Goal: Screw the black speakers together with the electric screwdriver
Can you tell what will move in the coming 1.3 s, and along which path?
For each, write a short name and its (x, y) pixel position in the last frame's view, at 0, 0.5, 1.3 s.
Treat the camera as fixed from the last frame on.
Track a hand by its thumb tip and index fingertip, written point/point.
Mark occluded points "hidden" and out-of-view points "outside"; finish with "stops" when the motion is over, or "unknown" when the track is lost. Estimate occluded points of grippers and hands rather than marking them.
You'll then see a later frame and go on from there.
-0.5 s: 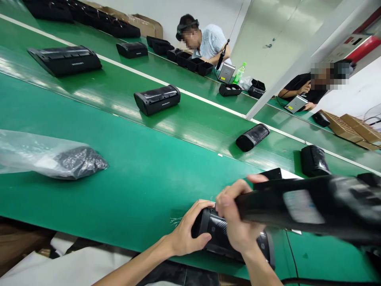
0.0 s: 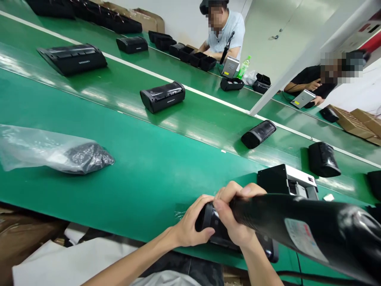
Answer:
black speaker with mesh grille: (237, 231) (224, 216) (223, 215)
left hand: (216, 233)/(216, 199) (203, 208)/(205, 196) (241, 236)/(251, 207)
right hand: (215, 199)/(233, 192) outside unknown

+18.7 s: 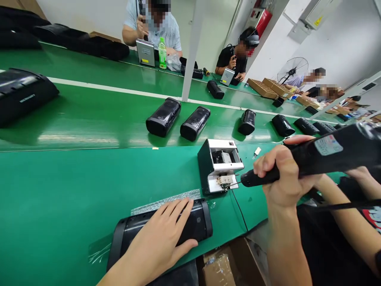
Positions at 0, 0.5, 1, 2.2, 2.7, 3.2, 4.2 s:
black electric screwdriver: (310, 156) (300, 162) (284, 171) hidden (309, 153) (247, 186) hidden
black speaker with mesh grille: (162, 234) (164, 235) (165, 232) (165, 232) (165, 226) (162, 233) (165, 230)
left hand: (197, 236)/(193, 202) (196, 239)/(194, 203) (196, 241)/(195, 203) (200, 237)/(196, 203) (175, 231)/(182, 203) (160, 222)/(162, 209) (157, 223)/(162, 211)

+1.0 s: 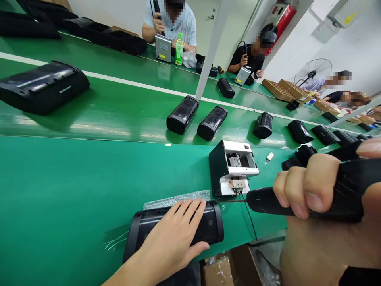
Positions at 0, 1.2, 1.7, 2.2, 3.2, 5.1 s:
black electric screwdriver: (345, 193) hidden (349, 169) (300, 206) hidden hidden
left hand: (204, 244)/(205, 205) (209, 241)/(206, 205) (187, 232)/(194, 204) (173, 221)/(174, 208) (169, 221)/(174, 209) (138, 212)/(161, 211)

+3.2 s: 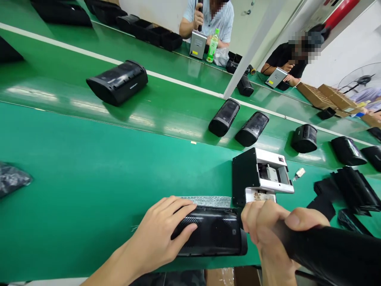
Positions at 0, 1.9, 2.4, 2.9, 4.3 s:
black electric screwdriver: hidden hidden (237, 200) (233, 191) hidden
left hand: (192, 220)/(197, 209) (166, 204)/(183, 207) (167, 201)/(184, 206) (167, 200)/(181, 203) (166, 196)/(183, 203)

